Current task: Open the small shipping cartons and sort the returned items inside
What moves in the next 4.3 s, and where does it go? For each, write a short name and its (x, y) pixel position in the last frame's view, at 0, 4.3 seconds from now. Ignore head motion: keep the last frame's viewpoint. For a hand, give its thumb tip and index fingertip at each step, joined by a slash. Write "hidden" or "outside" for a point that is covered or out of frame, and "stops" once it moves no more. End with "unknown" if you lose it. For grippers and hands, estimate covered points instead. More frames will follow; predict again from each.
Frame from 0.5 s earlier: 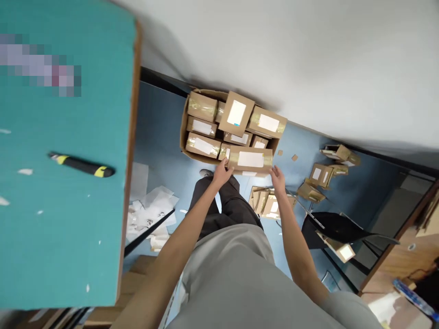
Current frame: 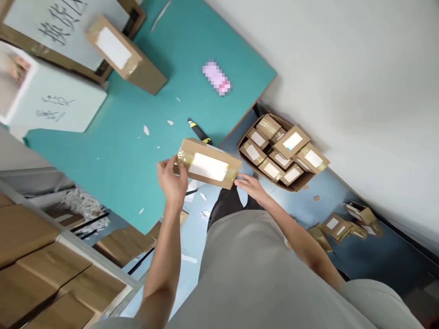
taped cardboard carton with white label: (209, 165) (141, 167)
taped cardboard carton with white label: (313, 159) (305, 167)
right hand: (233, 181)/(233, 173) (314, 178)/(316, 177)

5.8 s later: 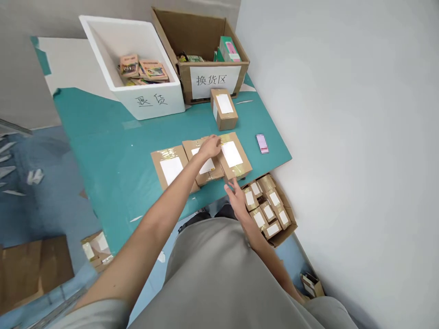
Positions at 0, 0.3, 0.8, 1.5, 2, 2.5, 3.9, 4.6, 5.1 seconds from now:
taped cardboard carton with white label: (172, 170) (172, 170) (164, 181) (149, 131) (151, 132) (151, 128) stops
taped cardboard carton with white label: (204, 162) (204, 162) (196, 170) (179, 120) stops
taped cardboard carton with white label: (233, 155) (220, 155) (213, 134) (204, 111) stops
small narrow labelled cardboard carton: (224, 109) (224, 109) (224, 109) (224, 109) (224, 108) (245, 127) (200, 187) (196, 187) (194, 183)
left hand: (222, 149)/(222, 145) (213, 149)/(211, 142) (182, 195)/(150, 182) (175, 145)/(139, 131) (172, 146)/(138, 130) (174, 142)/(139, 128) (182, 199)/(182, 196) (173, 203)/(180, 200) (177, 203)/(177, 200)
right hand: (224, 185)/(231, 175) (211, 186)/(214, 178) unknown

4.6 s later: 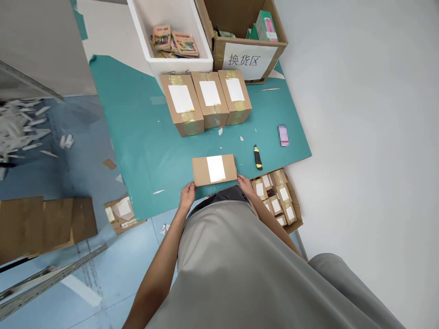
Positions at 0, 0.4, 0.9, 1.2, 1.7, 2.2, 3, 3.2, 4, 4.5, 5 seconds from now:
small narrow labelled cardboard carton: (215, 169) (215, 165) (218, 167) (218, 167) (218, 168) (215, 170) (214, 171) (214, 172) (215, 171) (230, 166) (245, 164)
left hand: (194, 181)/(198, 180) (197, 182)/(197, 179) (198, 167)/(197, 166) (194, 170)/(196, 169) (200, 176)/(199, 171) (196, 184)/(197, 180) (193, 173)/(193, 175) (189, 178)/(190, 174) (194, 181)/(195, 176) (212, 167)/(213, 171) (233, 169)/(228, 170)
right hand: (236, 175)/(233, 172) (234, 174)/(233, 172) (236, 170)/(234, 171) (240, 172)/(237, 170) (236, 171)/(234, 170) (235, 175)/(232, 173) (235, 166)/(234, 168) (238, 171)/(235, 168) (233, 166)/(229, 163) (249, 160)/(249, 159) (262, 160)/(254, 162)

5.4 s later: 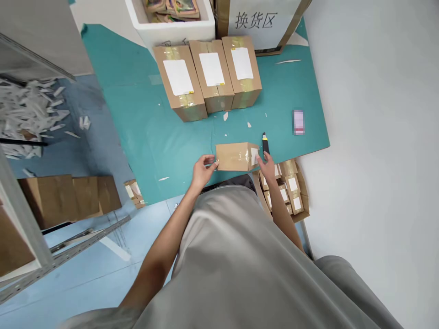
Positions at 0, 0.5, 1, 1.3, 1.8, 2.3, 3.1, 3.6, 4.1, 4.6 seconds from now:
small narrow labelled cardboard carton: (237, 156) (213, 161) (190, 167) (198, 161) (229, 158) (238, 160) (214, 157) (214, 158) (215, 160) (214, 162)
left hand: (219, 162)/(215, 158) (194, 164)/(190, 164) (172, 161)/(175, 168) (176, 161)/(176, 167) (220, 163)/(220, 157) (245, 173)/(243, 158) (198, 176)/(195, 171) (192, 169)/(191, 164) (197, 177)/(192, 164) (193, 159)/(195, 161)
right hand: (257, 154)/(260, 151) (232, 159)/(232, 156) (178, 183)/(169, 174) (190, 175)/(192, 163) (254, 152)/(256, 162) (261, 154)/(261, 163) (236, 167)/(235, 166) (236, 160)/(235, 158) (233, 169)/(237, 155) (227, 153)/(231, 151)

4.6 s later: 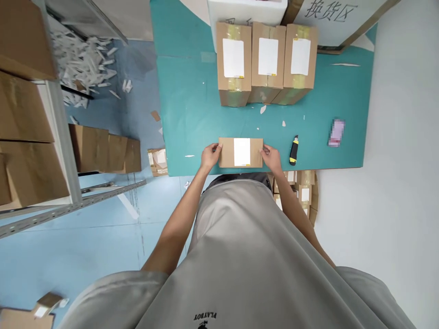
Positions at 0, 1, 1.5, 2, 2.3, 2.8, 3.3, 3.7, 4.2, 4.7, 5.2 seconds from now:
taped cardboard carton with white label: (234, 63) (234, 63) (250, 65) (258, 79) stops
taped cardboard carton with white label: (268, 62) (268, 62) (286, 59) (291, 73) stops
taped cardboard carton with white label: (299, 62) (299, 62) (316, 60) (322, 67) stops
small narrow labelled cardboard carton: (241, 153) (241, 148) (241, 148) (241, 148) (244, 148) (264, 151) stops
black and yellow utility knife: (294, 150) (294, 150) (294, 150) (294, 150) (287, 152) (297, 146) (258, 155) (257, 154) (270, 152) (296, 154) (294, 153)
left hand: (222, 144)/(222, 146) (219, 93)/(208, 88) (242, 88)/(235, 88) (228, 116)/(219, 110) (234, 146)/(218, 130) (253, 156)/(248, 135) (251, 158)/(249, 139) (251, 158)/(249, 137) (251, 158)/(249, 137) (250, 156)/(247, 137) (250, 148)/(244, 138)
right hand: (257, 146)/(259, 145) (286, 92)/(307, 94) (306, 87)/(319, 87) (287, 140)/(304, 135) (283, 149)/(286, 148) (293, 146)/(290, 143) (256, 156)/(253, 148) (256, 155)/(253, 147) (270, 157)/(267, 147) (295, 156)/(290, 151) (294, 156)/(287, 154)

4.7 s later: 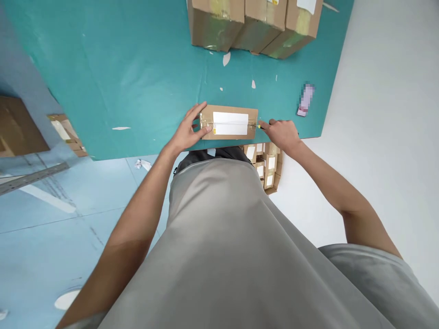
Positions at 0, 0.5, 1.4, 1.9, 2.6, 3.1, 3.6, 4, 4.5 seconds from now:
small narrow labelled cardboard carton: (229, 123) (232, 124) (225, 125) (271, 110) (283, 110) (283, 109) (281, 110) (282, 112) (278, 114)
black and yellow utility knife: (266, 127) (264, 126) (256, 126) (266, 126) (283, 126) (277, 123) (275, 133) (304, 119) (303, 128)
left hand: (213, 129)/(207, 103) (212, 118)/(203, 104) (195, 109)/(184, 102) (255, 107)/(249, 106) (272, 100)/(264, 99) (273, 97)/(264, 98) (268, 100)/(262, 99) (271, 93)/(264, 94) (295, 119)/(287, 114)
right hand: (265, 129)/(260, 124) (264, 129)/(257, 127) (242, 123)/(241, 127) unknown

